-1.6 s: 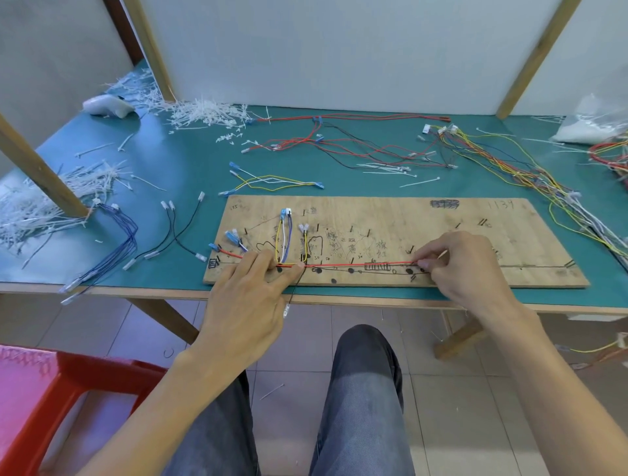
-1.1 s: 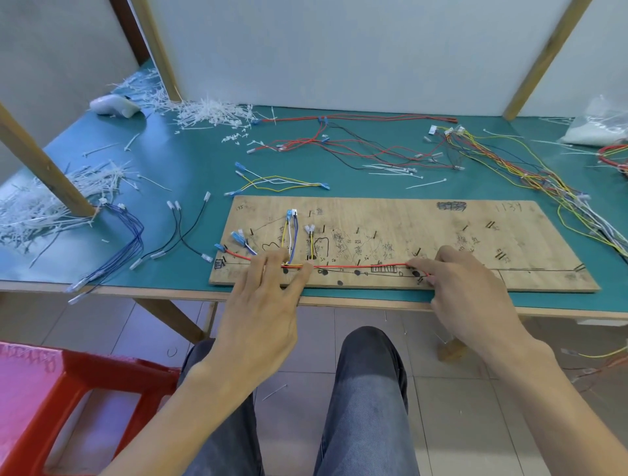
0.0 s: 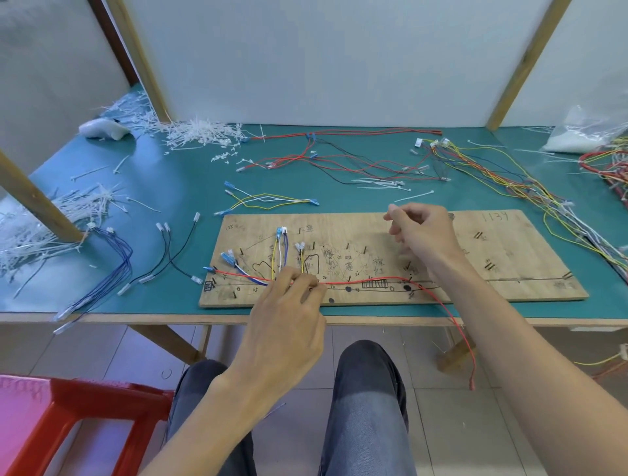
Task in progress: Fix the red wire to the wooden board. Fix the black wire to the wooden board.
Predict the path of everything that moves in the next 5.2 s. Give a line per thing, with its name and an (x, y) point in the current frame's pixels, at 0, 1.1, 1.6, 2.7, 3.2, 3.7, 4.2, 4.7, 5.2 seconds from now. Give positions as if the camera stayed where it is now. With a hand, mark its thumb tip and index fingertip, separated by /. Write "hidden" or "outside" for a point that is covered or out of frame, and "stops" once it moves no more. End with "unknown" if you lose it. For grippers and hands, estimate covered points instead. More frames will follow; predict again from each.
long red wire with blue terminal: (378, 280) (365, 278) stops
black and red wire with blue connector: (341, 165) (343, 160) (346, 147) outside (348, 176) (282, 228) (263, 259) (278, 274) (282, 277)
left hand: (313, 309)/(319, 293) (312, 151)/(308, 159) (312, 122)/(311, 124) outside (345, 110)/(343, 95) (233, 246)/(233, 254) (185, 279)/(207, 288) (235, 292)/(239, 276) (217, 299)/(238, 279)
right hand: (390, 205)/(385, 223) (397, 214)/(418, 230) (397, 212)/(417, 231) (388, 191)/(379, 207) (359, 151)/(323, 153) (333, 193)/(353, 169) (331, 196)/(339, 158) (328, 246)/(330, 226) (337, 254)/(333, 243)

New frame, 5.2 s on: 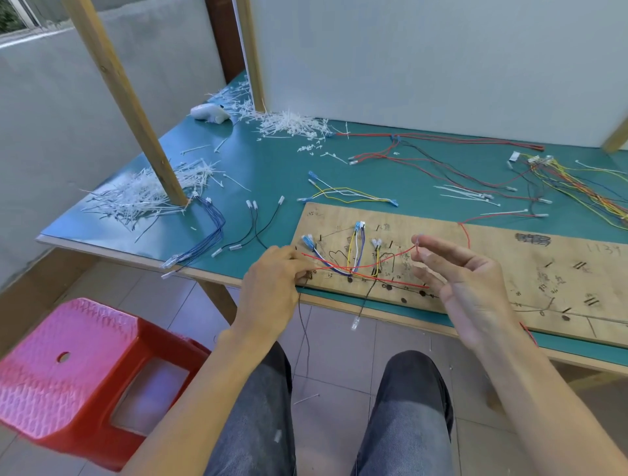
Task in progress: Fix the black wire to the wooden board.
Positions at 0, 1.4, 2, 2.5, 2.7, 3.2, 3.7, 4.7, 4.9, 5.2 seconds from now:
black and red wire with blue connector: (365, 267) (383, 274) (377, 274) (375, 275) (373, 274) (377, 270) (379, 271) (376, 271) (375, 271) (416, 235)
left hand: (294, 276)/(316, 262) (338, 317)/(358, 278) (341, 316)/(360, 278) (343, 315)/(361, 280) (343, 314)/(363, 276) (342, 318)/(363, 273) (338, 318)/(364, 272) (342, 310)/(365, 268) (342, 314)/(364, 272) (337, 313)/(354, 292)
right hand: (422, 255)/(418, 244) (412, 257)/(418, 248) (383, 240)/(381, 231) (374, 250)/(385, 227) (373, 249)/(382, 232) (386, 236)/(372, 235) (399, 233)/(393, 238) (390, 228)/(379, 235) (375, 234)/(368, 240) (357, 245)/(355, 248)

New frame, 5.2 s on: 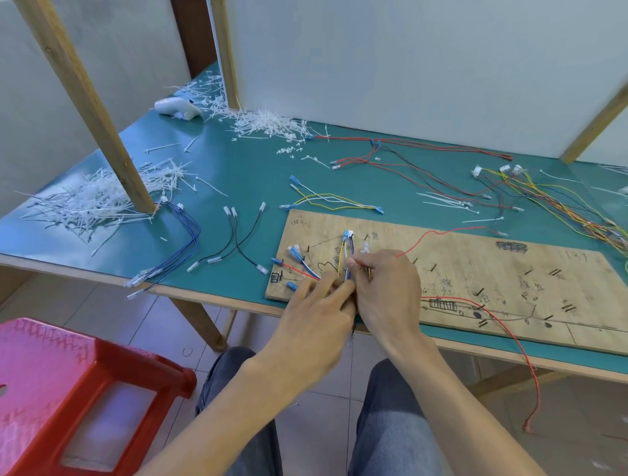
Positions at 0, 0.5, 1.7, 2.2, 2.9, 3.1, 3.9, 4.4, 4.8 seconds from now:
long red wire with blue terminal: (442, 297) (442, 297) (442, 297) (442, 297) (442, 297) (442, 297) (457, 303) (451, 304) (450, 304)
black and red wire with blue connector: (410, 247) (394, 295) (435, 300) (481, 292) (405, 334) (393, 323) (426, 297) stops
left hand: (330, 330)/(347, 306) (317, 342)/(350, 295) (324, 320)/(371, 280) (326, 320)/(371, 279) (325, 318)/(371, 279) (327, 318)/(372, 278) (323, 324)/(371, 281) stops
right hand: (349, 258)/(347, 261) (380, 320)/(360, 269) (380, 333)/(390, 287) (567, 280)/(602, 230) (458, 343)/(463, 320) (386, 333)/(398, 325) (478, 291)/(480, 295) (503, 317)/(488, 306) (512, 341)/(493, 312)

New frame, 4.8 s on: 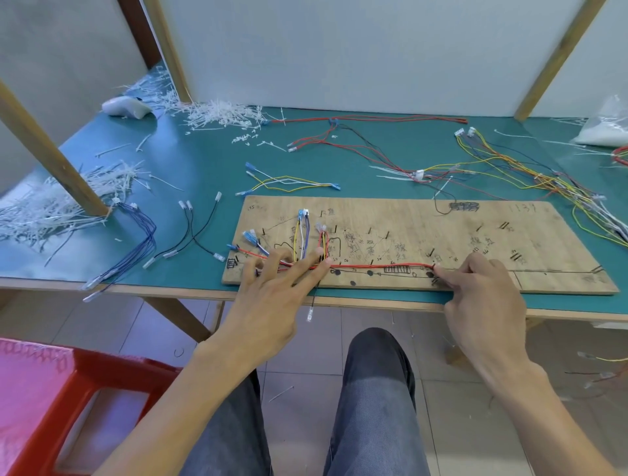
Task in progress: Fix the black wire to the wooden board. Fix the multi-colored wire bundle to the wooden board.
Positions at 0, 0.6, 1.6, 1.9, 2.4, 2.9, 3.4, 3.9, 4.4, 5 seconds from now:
left hand: (283, 304)/(325, 251) (292, 304)/(326, 251) (286, 271)/(326, 242) (283, 278)/(324, 244) (290, 293)/(323, 258) (288, 305)/(318, 259) (295, 301)/(321, 258) (293, 292)/(324, 255) (299, 273)/(330, 234) (296, 253)/(324, 235)
right hand: (463, 295)/(443, 270) (400, 281)/(418, 263) (408, 289)/(423, 270) (431, 276)/(427, 266) (423, 273)/(427, 263) (433, 281)/(433, 264) (440, 271)/(434, 265) (461, 255)/(449, 251) (429, 172)/(426, 161) (431, 179)/(434, 172)

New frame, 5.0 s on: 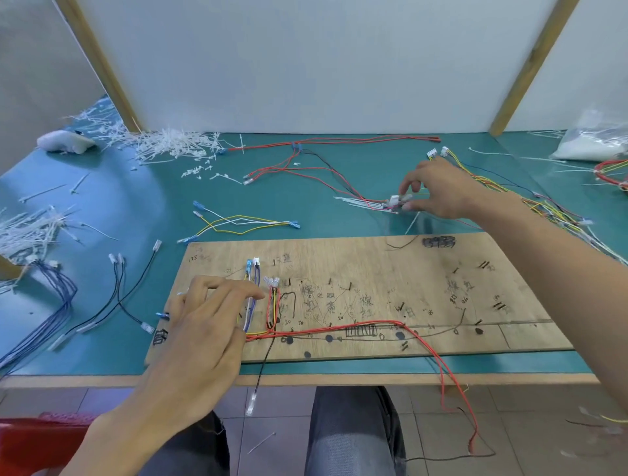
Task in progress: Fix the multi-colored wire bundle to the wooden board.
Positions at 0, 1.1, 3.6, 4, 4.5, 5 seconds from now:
multi-colored wire bundle with white connector: (535, 203) (513, 197) outside outside (253, 333) (259, 356)
left hand: (232, 326)/(267, 300) (494, 140)/(475, 154) outside unknown
right hand: (401, 210)/(404, 202) (491, 161)/(526, 137) outside outside (203, 442)/(284, 387) outside

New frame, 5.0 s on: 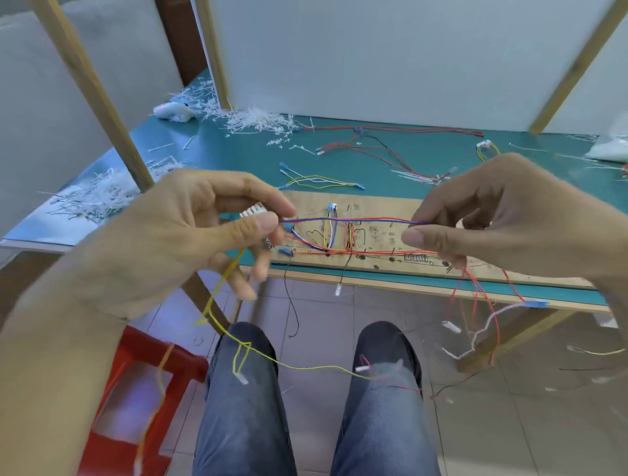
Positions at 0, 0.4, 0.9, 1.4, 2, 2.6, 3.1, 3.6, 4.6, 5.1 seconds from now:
multi-colored wire bundle with white connector: (378, 222) (358, 238) (348, 262) (358, 262) (312, 285) (315, 245) (320, 247) (341, 248) (365, 255) (366, 248)
left hand: (276, 231)/(286, 219) (269, 229)/(279, 221) (263, 239)/(269, 229) (279, 256)/(282, 247) (275, 276)/(275, 269) (267, 230)/(270, 226) (275, 232)/(274, 231) (275, 235)/(267, 231) (273, 234)/(273, 234) (267, 238)/(272, 238)
right hand: (407, 233)/(412, 244) (375, 259)/(377, 263) (383, 279)/(407, 282) (339, 277)/(330, 273) (318, 287)/(322, 310) (314, 237)/(320, 247) (323, 243)/(329, 250) (363, 251)/(368, 256) (454, 272)/(443, 267) (455, 238)/(450, 241)

